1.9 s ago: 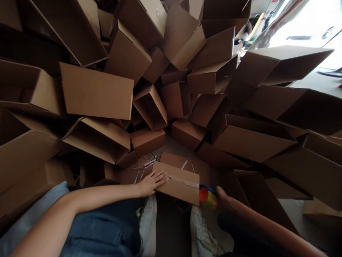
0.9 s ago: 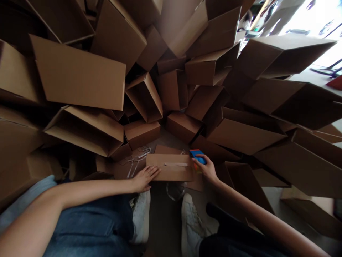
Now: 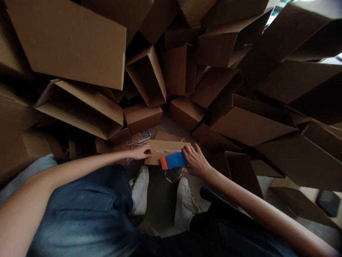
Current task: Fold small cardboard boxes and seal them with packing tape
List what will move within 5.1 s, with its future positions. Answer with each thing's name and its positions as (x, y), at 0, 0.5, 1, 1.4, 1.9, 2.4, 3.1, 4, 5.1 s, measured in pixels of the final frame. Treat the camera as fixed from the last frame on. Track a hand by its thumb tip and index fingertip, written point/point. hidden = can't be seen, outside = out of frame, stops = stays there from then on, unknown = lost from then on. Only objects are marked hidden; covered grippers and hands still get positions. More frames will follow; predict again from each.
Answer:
small taped cardboard box: (167, 151) (169, 151) (168, 161) (169, 158) (171, 159) (170, 153) (169, 146) (171, 142) (167, 123)
blue and orange tape dispenser: (174, 161) (172, 161) (169, 150) (173, 141) (171, 140) (177, 134) (183, 135) (199, 139) (185, 144)
left hand: (150, 155)/(150, 155) (152, 153)/(151, 155) (152, 160)/(152, 156) (151, 160)/(150, 157) (152, 158)/(151, 157) (155, 150)/(153, 155) (167, 160)/(168, 152) (164, 158)/(174, 137) (164, 132)/(164, 145)
right hand: (185, 162)/(181, 151) (180, 163)/(176, 154) (174, 154)/(173, 145) (175, 147)/(178, 136) (175, 147)/(177, 135) (180, 141)/(184, 132) (184, 141)/(188, 132) (198, 146)/(205, 138) (188, 150)/(188, 138)

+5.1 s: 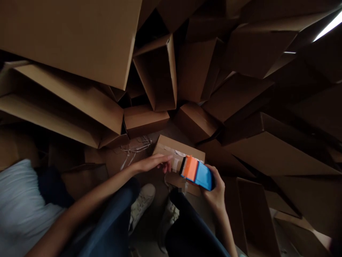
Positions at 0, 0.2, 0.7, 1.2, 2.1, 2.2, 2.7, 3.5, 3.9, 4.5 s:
blue and orange tape dispenser: (197, 173) (193, 172) (188, 171) (208, 167) (227, 181) (227, 182) (238, 182) (230, 171) (226, 171) (225, 171)
left hand: (174, 155)/(170, 171) (178, 162)/(172, 173) (175, 159)/(166, 166) (161, 140)/(152, 147) (145, 136)/(134, 142) (145, 136)/(135, 142) (129, 132)/(117, 140) (147, 138)/(136, 144) (150, 140)/(137, 145) (151, 140)/(137, 143)
right hand: (200, 181)/(203, 167) (197, 179)/(199, 166) (194, 179)/(196, 165) (205, 177)/(211, 163) (230, 189)/(228, 172) (229, 188)/(227, 172) (241, 192)/(240, 176) (234, 175)/(236, 163) (229, 176)/(232, 162) (228, 174)/(232, 162)

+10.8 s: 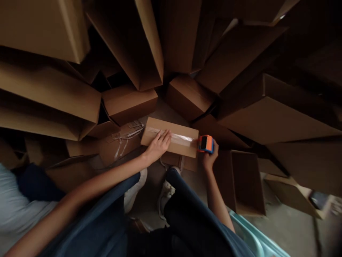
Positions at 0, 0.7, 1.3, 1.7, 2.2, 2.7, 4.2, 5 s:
small taped cardboard box: (170, 137) (169, 136) (170, 136) (169, 137) (169, 137) (169, 137) (156, 136) (157, 137)
blue and orange tape dispenser: (206, 144) (206, 145) (206, 145) (206, 144) (206, 145) hidden (192, 146) (200, 151)
left hand: (165, 148)/(175, 133) (169, 151)/(180, 138) (169, 152)/(179, 138) unknown

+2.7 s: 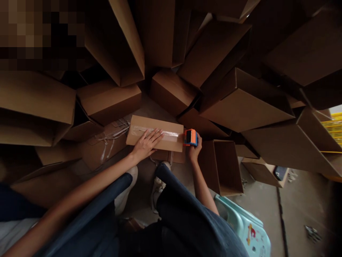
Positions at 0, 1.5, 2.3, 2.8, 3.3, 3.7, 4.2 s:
small taped cardboard box: (156, 133) (142, 134) stops
blue and orange tape dispenser: hidden (179, 140) (186, 144) (191, 149) (189, 147) (186, 146) (182, 144)
left hand: (156, 150)/(165, 134) (161, 154)/(172, 137) stops

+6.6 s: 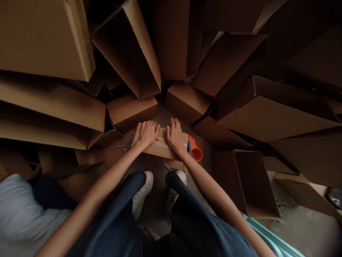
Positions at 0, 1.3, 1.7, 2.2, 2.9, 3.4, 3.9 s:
left hand: (159, 122)/(159, 122) (156, 131)/(155, 132) stops
right hand: (169, 126)/(169, 117) (165, 145)/(179, 130) (166, 146)/(179, 131) (168, 146)/(178, 132) (172, 146)/(177, 133) (174, 146)/(177, 133) (176, 146)/(177, 131)

